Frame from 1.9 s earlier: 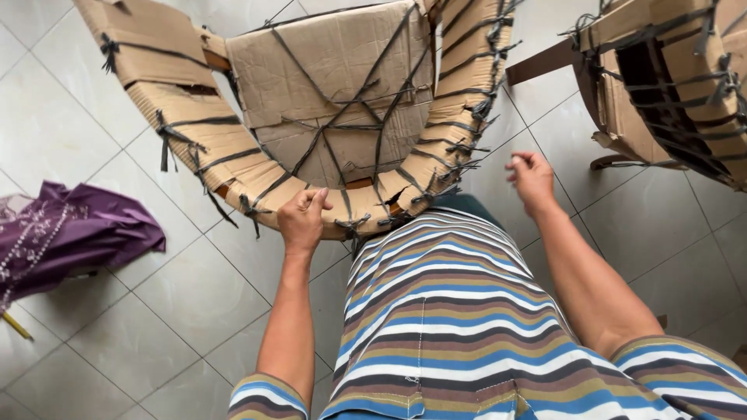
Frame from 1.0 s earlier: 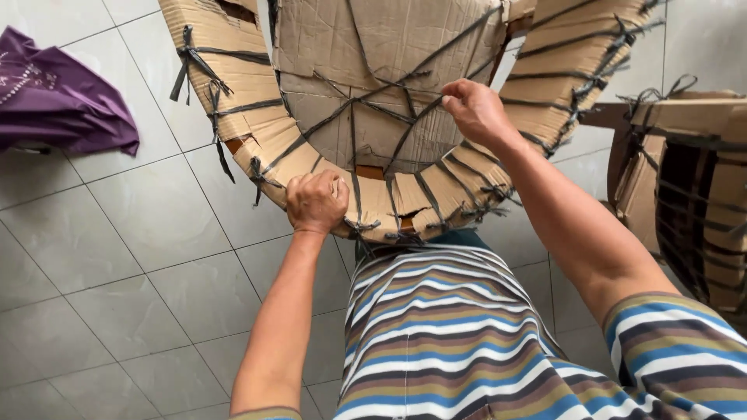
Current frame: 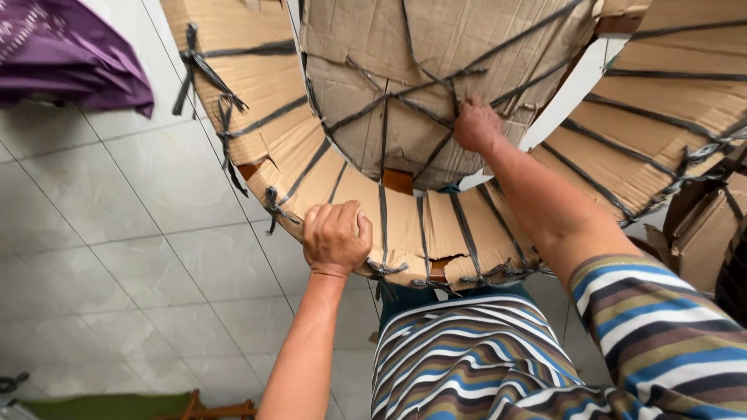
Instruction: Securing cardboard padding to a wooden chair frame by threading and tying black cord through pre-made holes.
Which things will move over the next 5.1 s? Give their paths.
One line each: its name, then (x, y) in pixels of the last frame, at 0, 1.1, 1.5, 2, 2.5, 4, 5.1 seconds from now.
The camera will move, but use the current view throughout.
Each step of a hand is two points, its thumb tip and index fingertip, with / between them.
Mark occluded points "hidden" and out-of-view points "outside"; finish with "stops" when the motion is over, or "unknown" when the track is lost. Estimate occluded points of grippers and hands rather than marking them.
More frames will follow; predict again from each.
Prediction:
length of black cord: (476, 104) (416, 265) (428, 257) (465, 260) (470, 267) (496, 259) (480, 199)
left hand: (358, 210)/(357, 203) (424, 262)/(434, 257) (374, 187)/(387, 203) (353, 175)/(372, 192) (331, 174)/(341, 187) (448, 196)/(443, 202) (456, 174)/(448, 167)
right hand: (460, 121)/(463, 105) (414, 288)/(416, 271) (479, 302)/(473, 297) (549, 313)/(539, 309) (579, 328)/(568, 327) (540, 312)/(536, 312) (492, 225)/(485, 220)

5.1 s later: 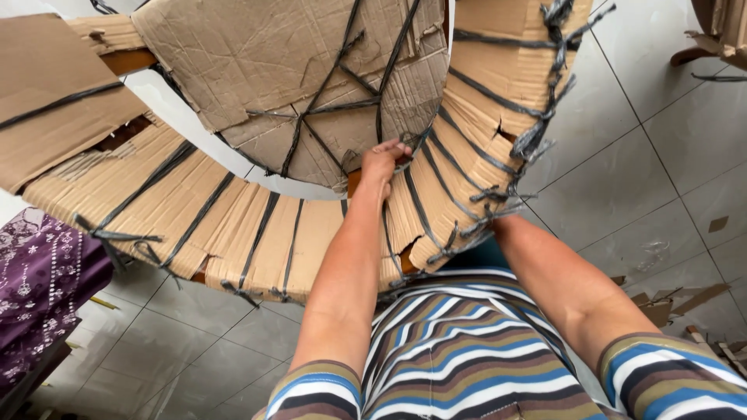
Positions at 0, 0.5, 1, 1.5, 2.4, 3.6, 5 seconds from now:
length of black cord: (438, 157) (442, 191) (467, 238) (481, 247) (487, 240) (470, 230) (470, 230)
left hand: (404, 148)/(397, 143) (392, 163)/(398, 161) (431, 211)/(434, 204) (469, 226)/(471, 220) (480, 236)/(492, 230) (476, 220)/(473, 224) (465, 227)/(461, 221)
right hand: (460, 177)/(453, 175) (491, 214)/(485, 218) (515, 254)/(507, 255) (508, 263)/(507, 264) (500, 255)/(498, 253) (473, 241)/(479, 241) (476, 238)/(475, 236)

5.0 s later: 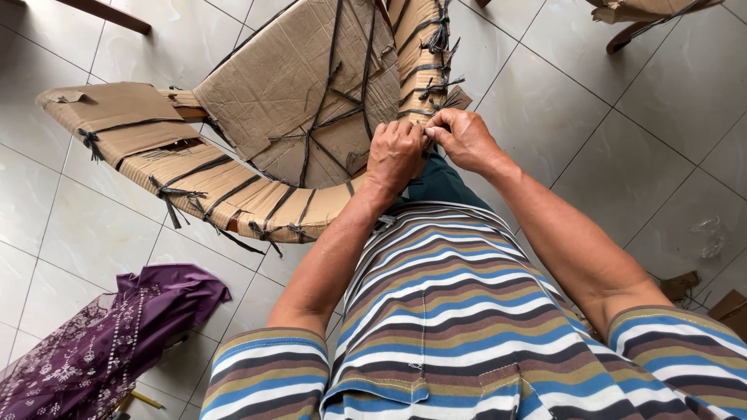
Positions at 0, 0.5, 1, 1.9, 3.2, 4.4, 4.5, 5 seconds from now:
left hand: (424, 136)/(418, 130) (405, 136)/(404, 139) (419, 136)/(421, 136) (435, 134)/(436, 126) (427, 123)/(427, 122) (421, 136)/(417, 100) (422, 136)/(420, 100) (427, 132)/(425, 130)
right hand: (428, 130)/(428, 132) (440, 128)/(444, 132) (456, 137)/(456, 142) (440, 119)/(430, 116) (433, 130)/(433, 127) (431, 129)/(427, 126) (432, 130)/(429, 127) (432, 130)/(431, 131)

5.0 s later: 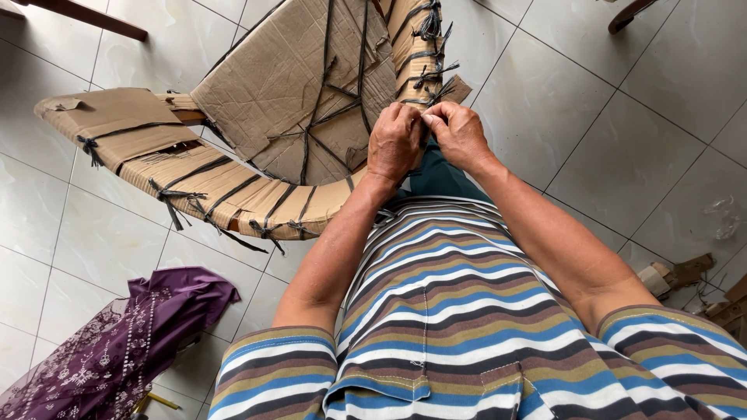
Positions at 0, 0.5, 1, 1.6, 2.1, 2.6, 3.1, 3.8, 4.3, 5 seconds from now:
left hand: (421, 120)/(418, 118) (413, 119)/(414, 117) (418, 117)/(419, 116) (407, 111)/(408, 117) (402, 117)/(404, 121) (420, 112)/(418, 114) (422, 115)/(426, 112) (415, 113)/(412, 109) (416, 120)/(405, 101) (412, 125)/(407, 95)
right hand: (425, 117)/(424, 118) (426, 123)/(427, 117) (427, 115)/(426, 116) (425, 112)/(424, 116) (450, 119)/(447, 121) (441, 115)/(441, 118) (424, 105)/(423, 102) (427, 115)/(425, 115) (421, 115)/(419, 113) (420, 117)/(421, 119)

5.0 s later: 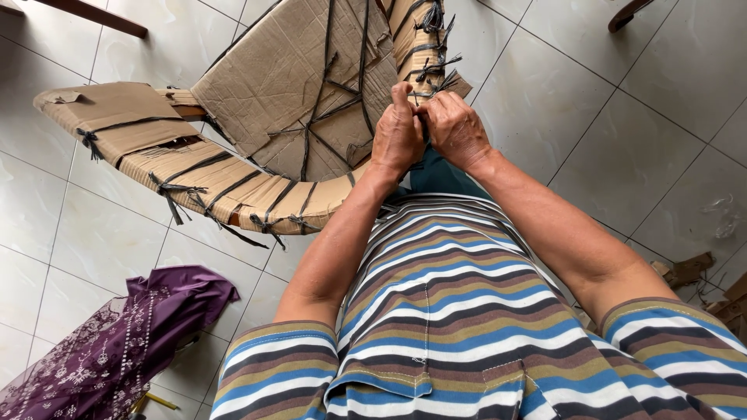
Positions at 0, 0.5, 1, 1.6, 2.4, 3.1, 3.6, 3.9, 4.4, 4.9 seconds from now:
cardboard-wrapped wooden chair: (298, 107) (298, 107) (298, 107) (298, 107) (298, 107) (293, 115) (289, 122) (286, 115) (289, 100) (281, 88)
left hand: (414, 120)/(409, 89) (416, 116)/(411, 113) (421, 122)/(417, 124) (420, 122)/(415, 119) (413, 123)/(409, 125) (319, 168)/(315, 166) (262, 193)/(261, 193) (263, 188)/(265, 189) stops
right hand: (423, 112)/(423, 113) (424, 110)/(428, 113) (425, 109)/(429, 113) (425, 111)/(428, 116) (439, 117)/(440, 118) (488, 142)/(489, 141) (467, 73)/(472, 66) (450, 39)/(465, 19) (422, 36)/(447, 11) (419, 35)/(441, 11)

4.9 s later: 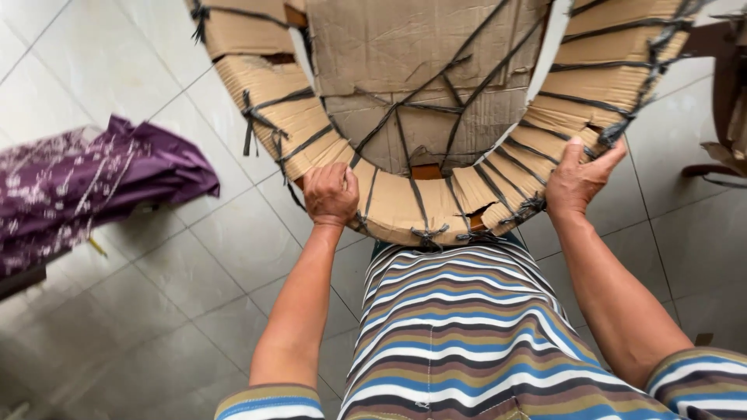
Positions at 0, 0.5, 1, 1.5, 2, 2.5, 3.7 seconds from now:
cardboard-wrapped wooden chair: (420, 93) (402, 109) (409, 121) (426, 121) (437, 114) (438, 106) (428, 124)
right hand: (581, 139)/(615, 133) (591, 161)/(631, 164) (446, 282)/(448, 277) (458, 301)/(457, 299) (470, 300)/(464, 296) (477, 309)/(471, 303) (484, 311)/(480, 304)

